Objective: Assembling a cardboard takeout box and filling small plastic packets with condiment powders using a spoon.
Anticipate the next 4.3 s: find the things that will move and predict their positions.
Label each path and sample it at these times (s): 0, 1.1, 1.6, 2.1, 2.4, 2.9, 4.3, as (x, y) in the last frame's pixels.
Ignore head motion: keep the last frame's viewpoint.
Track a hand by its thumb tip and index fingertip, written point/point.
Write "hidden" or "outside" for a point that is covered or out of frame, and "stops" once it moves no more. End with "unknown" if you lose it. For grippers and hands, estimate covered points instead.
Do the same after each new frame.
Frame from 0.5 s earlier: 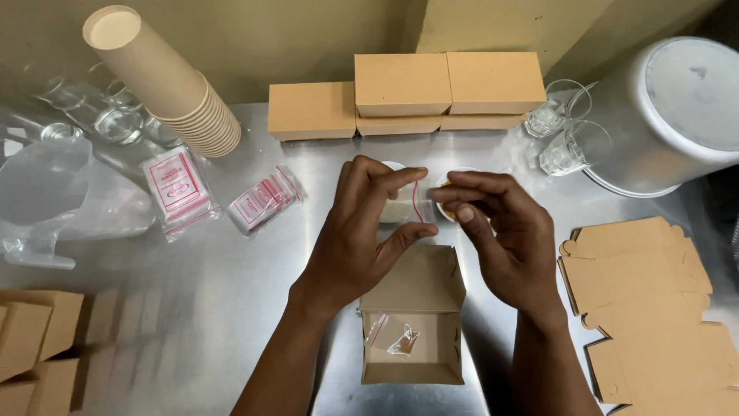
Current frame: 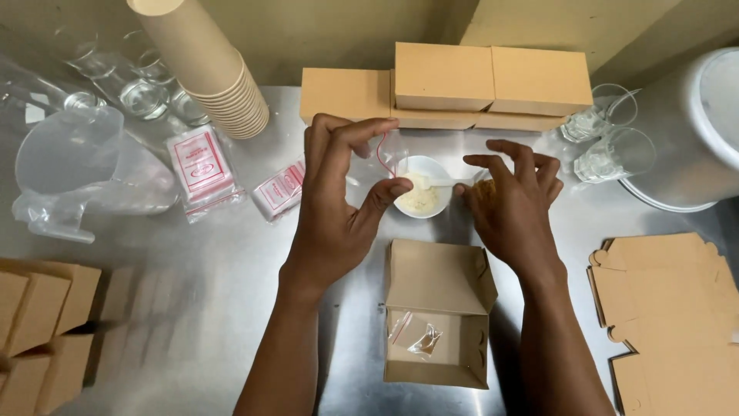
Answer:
small white plastic spoon: (446, 181) (425, 173) (435, 182) (438, 167) (433, 177) (439, 174) (442, 162)
left hand: (406, 174)/(394, 123) (410, 167)/(406, 138) (412, 166)/(406, 138) (409, 167)/(403, 140) stops
right hand: (459, 187)/(468, 161) (430, 170)/(429, 164) (445, 182)/(442, 183) (452, 165)/(450, 168) (441, 175)/(441, 176) (454, 173)/(454, 174) (451, 162)/(457, 161)

